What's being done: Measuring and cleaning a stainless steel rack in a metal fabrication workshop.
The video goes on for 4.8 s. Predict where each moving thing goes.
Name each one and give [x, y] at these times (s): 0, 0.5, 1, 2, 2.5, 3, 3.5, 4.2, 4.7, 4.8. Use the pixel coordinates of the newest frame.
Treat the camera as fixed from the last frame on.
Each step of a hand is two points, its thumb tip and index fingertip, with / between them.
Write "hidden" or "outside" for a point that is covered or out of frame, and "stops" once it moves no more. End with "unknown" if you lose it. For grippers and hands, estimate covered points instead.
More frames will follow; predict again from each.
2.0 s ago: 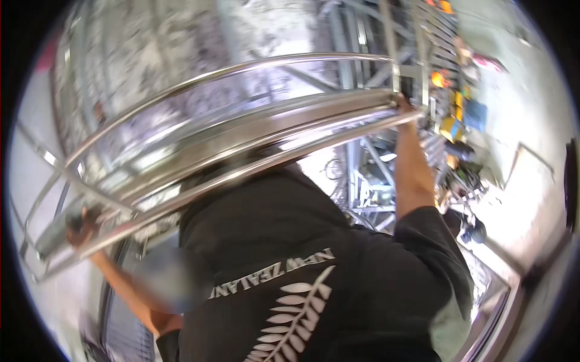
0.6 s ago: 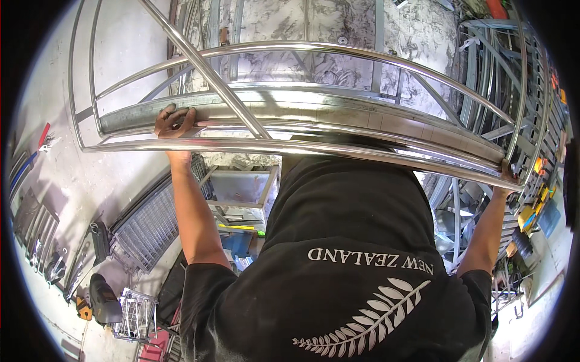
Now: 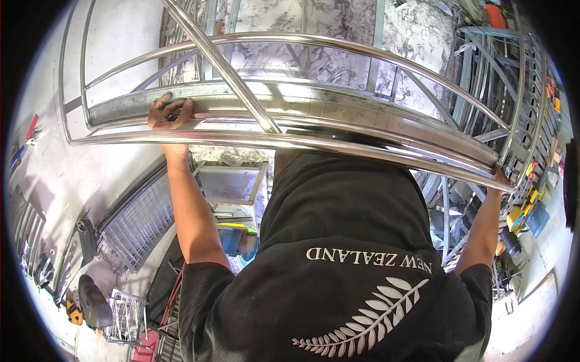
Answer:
long flat steel strip: [304, 101] [301, 103] [302, 101] [306, 101] [301, 101] [304, 101] [330, 101] [363, 101] stops
left hand: [190, 101]/[182, 103] [188, 100]/[169, 97] [189, 102]/[182, 101] [192, 98]/[186, 97] [193, 100]/[185, 98] [192, 97]/[184, 98] [200, 107]/[195, 98] [168, 95]/[155, 86] [163, 99]/[149, 86] [163, 94]/[151, 85]
right hand: [496, 160]/[498, 161] [497, 158]/[499, 157] [495, 157]/[500, 159] [498, 161]/[501, 161] [497, 159]/[499, 166] [493, 159]/[499, 162] [486, 159]/[490, 153] [462, 142]/[466, 142] [454, 141]/[464, 138] [454, 138]/[465, 132]

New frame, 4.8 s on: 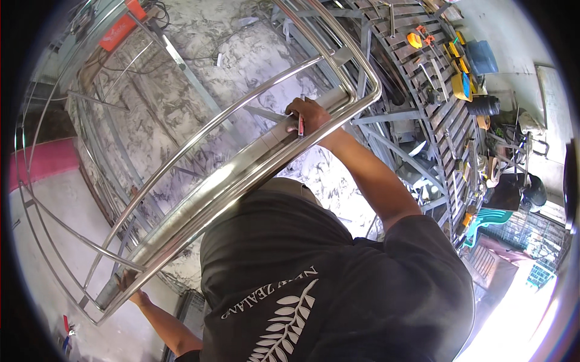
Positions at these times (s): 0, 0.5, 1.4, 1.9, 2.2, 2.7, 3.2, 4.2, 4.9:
long flat steel strip: [220, 179] [218, 180] [191, 216] [199, 217] [204, 222] [168, 229] [189, 192] stops
marker pen: [301, 126] [305, 128] [330, 114] [346, 111] [346, 121] hidden hidden [432, 255] [386, 242]
left hand: [125, 272]/[117, 269] [124, 273]/[115, 273] [133, 272]/[119, 271] [135, 271]/[133, 268] [139, 273]/[137, 271] [140, 276]/[134, 270] [151, 293]/[143, 292] [353, 249]/[343, 235] [352, 253]/[346, 248]
right hand: [290, 129]/[293, 113] [292, 133]/[288, 119] [315, 118]/[314, 108] [336, 111]/[327, 99] [341, 115]/[326, 103] [329, 143]/[330, 119] [322, 210]/[334, 205] [435, 254]/[413, 237] [374, 249]/[379, 243]

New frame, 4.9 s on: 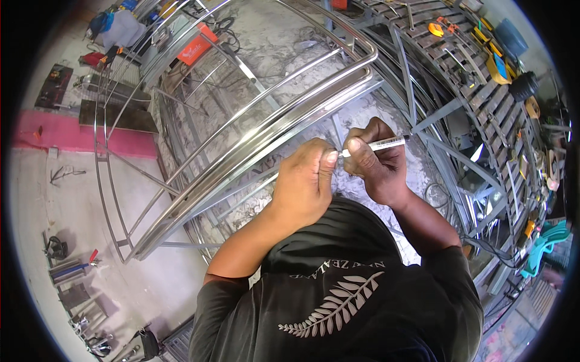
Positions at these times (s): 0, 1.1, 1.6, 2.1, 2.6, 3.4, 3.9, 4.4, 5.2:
long flat steel strip: [240, 149] [276, 129] [268, 116] [238, 70] outside [478, 80] [481, 79] [508, 89] [508, 89]
marker pen: [373, 147] [337, 164] [363, 179] [435, 161] [511, 184] [527, 178] [522, 153] [523, 169] [521, 168]
beige cloth rag: hidden hidden hidden hidden [538, 159] [538, 159] [538, 159] [538, 159] [545, 146]
left hand: [335, 153]/[333, 154] [240, 164]/[240, 154] [222, 159]/[219, 151] [186, 135]/[185, 129] [262, 42]/[251, 38] [441, 56]/[437, 44] [443, 51]/[448, 43] [445, 88]/[447, 75] [431, 145]/[430, 129]
right hand: [353, 144]/[364, 147] [344, 158]/[346, 172] [363, 168]/[362, 181] [425, 152]/[421, 162] [491, 168]/[490, 172] [513, 184]/[514, 188] [513, 163]/[511, 162] [510, 173]/[511, 175] [546, 154]/[544, 151]

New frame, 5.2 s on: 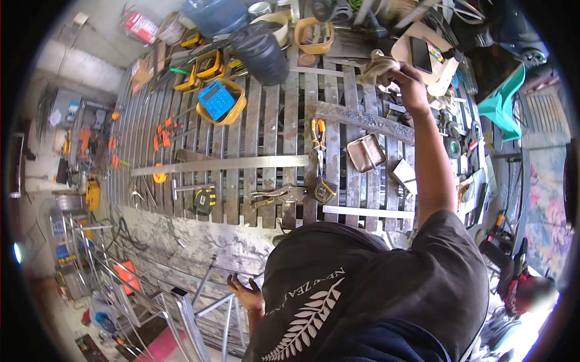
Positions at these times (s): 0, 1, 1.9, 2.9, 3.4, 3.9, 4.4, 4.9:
beige cloth rag: [379, 69] [183, 253] [135, 251] [103, 214] [90, 207] [73, 207] [73, 219] [76, 207]
left hand: [248, 280]/[235, 274] [237, 297]/[223, 294] [163, 290]/[152, 295] [121, 263]/[114, 271] [103, 245]/[96, 250] [103, 201]/[101, 197] [106, 178]/[107, 173] [84, 182]/[85, 179]
right hand: [393, 71]/[387, 69] [169, 204]/[170, 208] [135, 243]/[144, 254] [104, 214]/[110, 215] [94, 208]/[96, 207] [76, 212]/[74, 214] [74, 215]/[75, 222] [76, 204]/[78, 209]

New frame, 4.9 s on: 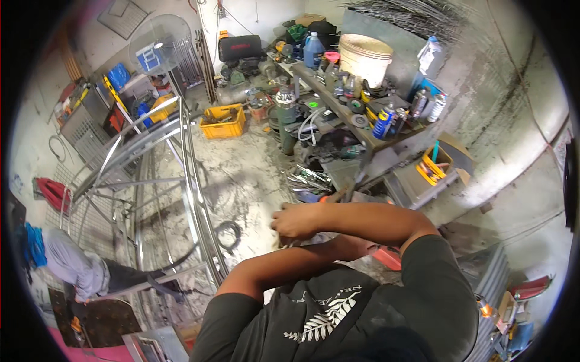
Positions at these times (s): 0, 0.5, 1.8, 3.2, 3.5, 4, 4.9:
beige cloth rag: [288, 241] [304, 127] [339, 69] [326, 89] [316, 92] [296, 81] [301, 86]
clear glass bottle: hidden hidden [339, 87] hidden [315, 100] [300, 96] [295, 84]
left hand: [368, 249]/[369, 243] [285, 174]/[288, 169] [330, 91]/[339, 81] [316, 106]/[330, 99] [308, 101]/[328, 107] [295, 94]/[311, 98] [296, 78]/[311, 95]
right hand: [295, 235]/[280, 242] [307, 125]/[292, 117] [342, 64]/[350, 60] [321, 86]/[328, 92] [307, 87]/[320, 86] [289, 80]/[301, 79] [294, 88]/[306, 82]

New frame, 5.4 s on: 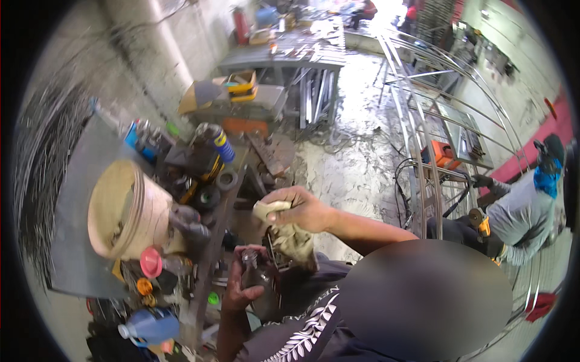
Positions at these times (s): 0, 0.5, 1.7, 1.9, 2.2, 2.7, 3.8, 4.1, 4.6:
beige cloth rag: [285, 231] [277, 245] [249, 238] [250, 244] [244, 246] [252, 252] [237, 264] [236, 267] [236, 273]
clear glass bottle: [261, 285] [263, 287] [241, 273] [238, 279] [242, 288] [241, 293] [255, 291] [254, 294] [252, 298]
small dark bottle cap: hidden hidden hidden hidden hidden hidden [233, 290] [211, 293] [222, 293]
left hand: [261, 292]/[255, 250] [263, 278]/[258, 249] [253, 273]/[220, 249] [247, 276]/[216, 256] [246, 276]/[223, 253] [234, 267]/[237, 258] [239, 294]/[226, 278] [216, 296]/[208, 290] [225, 294]/[216, 281]
right hand: [269, 221]/[258, 211] [268, 251]/[253, 236] [236, 237]/[223, 228] [235, 236]/[219, 225] [237, 256]/[224, 244] [235, 254]/[228, 251] [271, 299]/[221, 253] [269, 303]/[221, 256] [267, 308]/[217, 262]

